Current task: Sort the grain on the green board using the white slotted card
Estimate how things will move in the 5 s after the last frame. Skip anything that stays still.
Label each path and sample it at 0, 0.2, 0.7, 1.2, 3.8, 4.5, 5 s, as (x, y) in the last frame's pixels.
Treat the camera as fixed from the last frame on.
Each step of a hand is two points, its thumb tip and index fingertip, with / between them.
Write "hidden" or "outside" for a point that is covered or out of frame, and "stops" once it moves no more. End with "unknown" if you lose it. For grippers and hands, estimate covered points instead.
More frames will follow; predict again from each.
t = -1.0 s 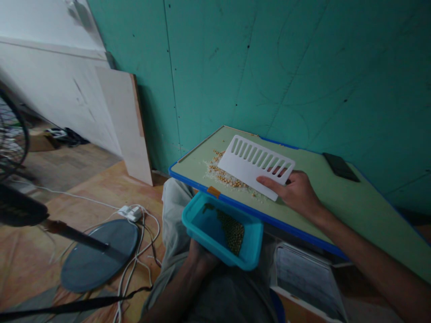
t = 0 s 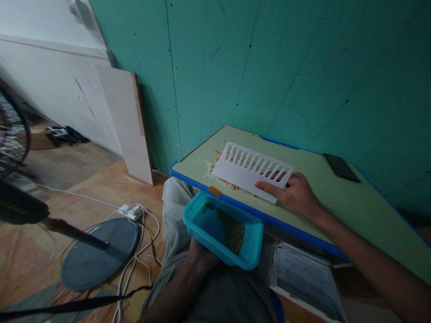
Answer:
left hand: (216, 214)/(214, 221) (216, 212)/(218, 218) (214, 211)/(218, 213) (213, 210)/(211, 219) (215, 208)/(217, 214) (216, 208)/(222, 211) (213, 214)/(216, 220)

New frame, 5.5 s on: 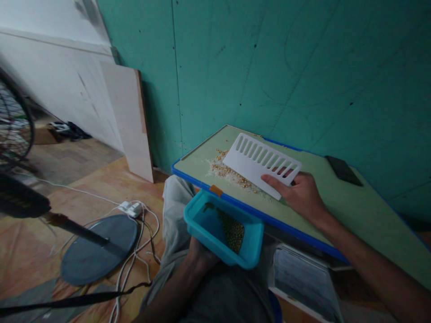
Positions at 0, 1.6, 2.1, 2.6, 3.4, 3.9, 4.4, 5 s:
white slotted card: (261, 165) (254, 172) (255, 170) (255, 173) (254, 172) (254, 173) stops
left hand: (215, 210)/(220, 217) (215, 205)/(225, 206) (217, 208)/(224, 213) (217, 202)/(228, 202) (216, 207)/(224, 213) (216, 208)/(224, 210) (218, 204)/(225, 211) (218, 199)/(233, 198)
right hand: (260, 175)/(261, 177) (257, 182)/(255, 183) (258, 181)/(256, 182) (256, 182)/(255, 184) (256, 183)/(256, 184) (256, 183)/(256, 185) (256, 186)/(254, 184) (255, 188)/(253, 183)

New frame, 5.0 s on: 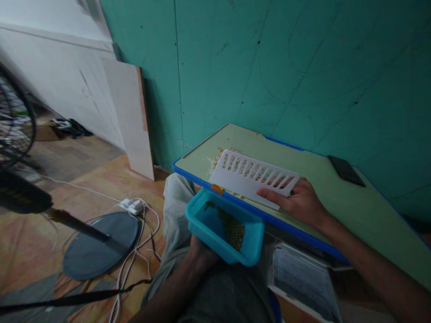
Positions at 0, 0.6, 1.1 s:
left hand: (217, 201)/(233, 200) (215, 209)/(224, 213) unknown

